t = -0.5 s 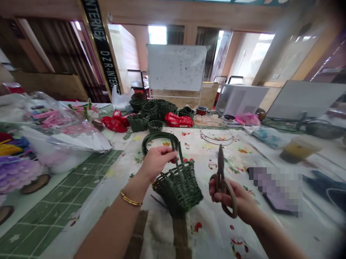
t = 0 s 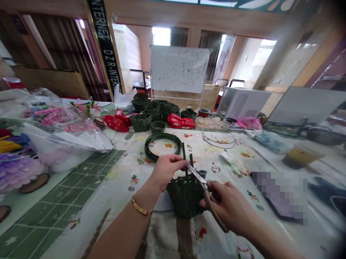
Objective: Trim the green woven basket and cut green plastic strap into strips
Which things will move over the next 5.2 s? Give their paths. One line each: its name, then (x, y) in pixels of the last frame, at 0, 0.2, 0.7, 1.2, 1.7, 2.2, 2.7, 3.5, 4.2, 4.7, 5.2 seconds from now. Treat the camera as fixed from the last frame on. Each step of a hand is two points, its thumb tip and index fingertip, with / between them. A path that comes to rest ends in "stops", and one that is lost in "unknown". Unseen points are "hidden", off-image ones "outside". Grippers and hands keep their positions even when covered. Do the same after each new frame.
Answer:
small green woven basket: (187, 194) (184, 195) (185, 203) (184, 186) (184, 192) (183, 197) (185, 198) (192, 173) (193, 179) (189, 179) (190, 194)
scissors with gray-brown handles: (206, 191) (203, 186) (207, 186) (230, 185) (207, 181) (209, 186) (214, 186) (235, 185) (236, 177) (230, 181) (228, 182)
left hand: (190, 161)/(188, 163) (191, 160)/(189, 162) (195, 164)/(197, 166) (186, 156)/(185, 161) (192, 162)/(193, 166) (196, 169)/(195, 171) (196, 167)/(196, 169) (205, 187)/(196, 186) (181, 159)/(176, 151) (177, 161)/(179, 160) (190, 175)/(199, 173)
right hand: (199, 199)/(208, 198) (198, 195)/(206, 196) (204, 189)/(212, 196) (217, 186)/(224, 186) (201, 192)/(209, 187) (199, 194)/(211, 193) (205, 188)/(218, 195) (233, 191)/(240, 196) (240, 188)/(242, 192) (233, 180)/(235, 181) (233, 185)/(232, 180)

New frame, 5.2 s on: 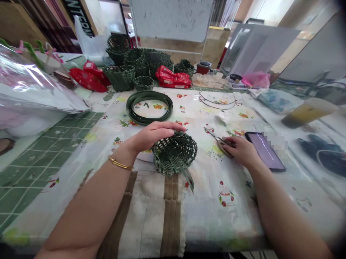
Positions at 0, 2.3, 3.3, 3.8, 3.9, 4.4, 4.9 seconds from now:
small green woven basket: (175, 152) hidden (167, 148) (167, 147) (168, 147) (169, 149) (168, 150)
right hand: (224, 144)/(224, 140) (193, 150)/(190, 161) (182, 157)/(190, 158) (188, 157)/(194, 160) (189, 157)/(194, 160) (193, 162)/(196, 164) (190, 161)/(193, 161)

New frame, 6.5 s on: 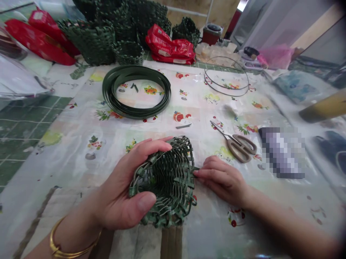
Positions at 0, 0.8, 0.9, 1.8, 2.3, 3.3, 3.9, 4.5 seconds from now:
small green woven basket: hidden (159, 183) (161, 183) (155, 191) (157, 192) (160, 201) (158, 203) (160, 197)
right hand: (202, 179)/(193, 177) (206, 186)/(197, 181) (203, 184)/(195, 180) (203, 185)/(197, 205) (200, 191)/(193, 207) (197, 182)/(198, 213) (208, 184)/(192, 203) (205, 181)/(204, 212)

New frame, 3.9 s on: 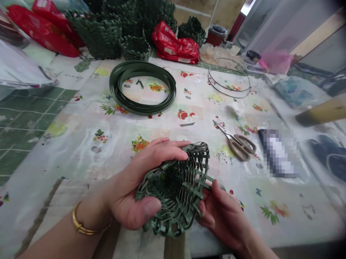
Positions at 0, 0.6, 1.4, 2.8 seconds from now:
left hand: (167, 222)/(190, 160) (171, 200)/(190, 157) (165, 217)/(188, 156) (174, 180)/(188, 158)
right hand: (213, 178)/(197, 196) (210, 175)/(208, 204) (212, 173)/(199, 193) (200, 170)/(196, 192)

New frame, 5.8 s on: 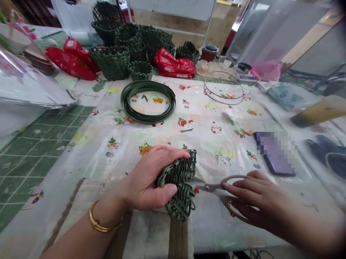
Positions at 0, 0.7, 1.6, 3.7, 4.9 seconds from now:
small green woven basket: (178, 183) (176, 185) (166, 186) (154, 185) (157, 183)
scissors with gray-brown handles: (222, 191) (221, 202) (226, 204) (225, 191) (226, 190)
left hand: (180, 192)/(192, 158) (169, 201)/(188, 159) (152, 202)/(179, 166) (146, 215)/(168, 165) (148, 211)/(168, 163)
right hand: (231, 202)/(221, 191) (234, 187)/(227, 183) (258, 173)/(233, 181) (194, 181)/(188, 188) (196, 174)/(194, 196)

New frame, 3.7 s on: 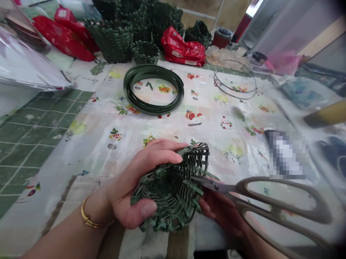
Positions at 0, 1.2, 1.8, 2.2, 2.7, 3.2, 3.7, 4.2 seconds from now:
small green woven basket: (170, 190) (173, 187) (171, 183) (172, 178) (178, 191) (177, 190) stops
scissors with gray-brown handles: (246, 196) (246, 194) (236, 187) (230, 182) (250, 188) (265, 159) (222, 145) (222, 145)
left hand: (162, 226)/(188, 166) (164, 220)/(187, 163) (167, 199)/(190, 168) (183, 194)/(196, 168) (173, 221)/(195, 164) (162, 225)/(188, 162) (167, 222)/(187, 162) (164, 215)/(186, 160)
right hand: (205, 181)/(197, 187) (207, 173)/(203, 196) unknown

